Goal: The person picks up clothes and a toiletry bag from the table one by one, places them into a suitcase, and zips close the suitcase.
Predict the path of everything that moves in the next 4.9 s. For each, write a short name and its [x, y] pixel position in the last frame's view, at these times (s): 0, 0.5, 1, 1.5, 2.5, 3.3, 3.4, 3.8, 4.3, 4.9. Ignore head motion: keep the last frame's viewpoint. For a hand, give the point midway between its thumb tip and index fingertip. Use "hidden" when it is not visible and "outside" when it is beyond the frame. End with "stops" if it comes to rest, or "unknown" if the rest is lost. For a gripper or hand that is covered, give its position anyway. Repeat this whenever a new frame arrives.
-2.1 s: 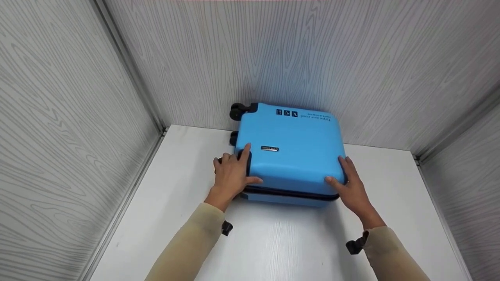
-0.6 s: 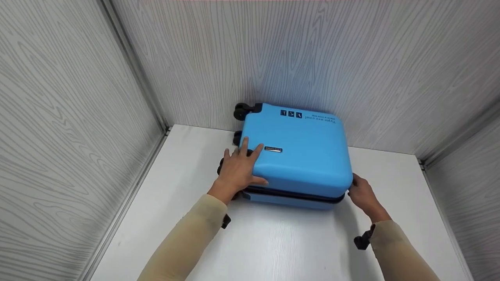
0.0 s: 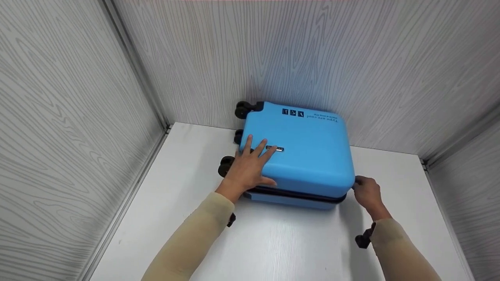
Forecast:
right hand: [347, 177] [349, 178] [347, 187] [346, 192] [344, 195] [342, 199] [341, 200] [339, 200] [337, 201] [332, 201]

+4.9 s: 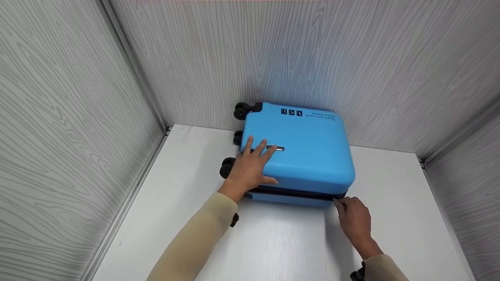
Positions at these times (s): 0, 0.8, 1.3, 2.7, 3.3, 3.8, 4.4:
right hand: [332, 199] [325, 199] [322, 199] [304, 198] [304, 198] [304, 196] [300, 196]

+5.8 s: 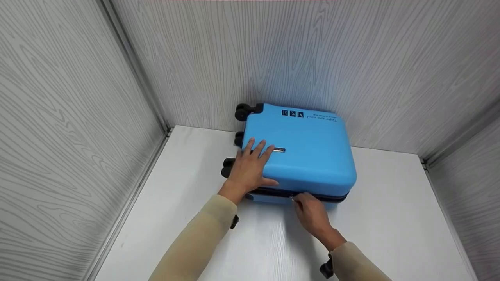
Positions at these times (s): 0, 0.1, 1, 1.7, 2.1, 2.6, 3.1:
right hand: [289, 197] [288, 197] [278, 197] [268, 196] [262, 196] [260, 196] [287, 188]

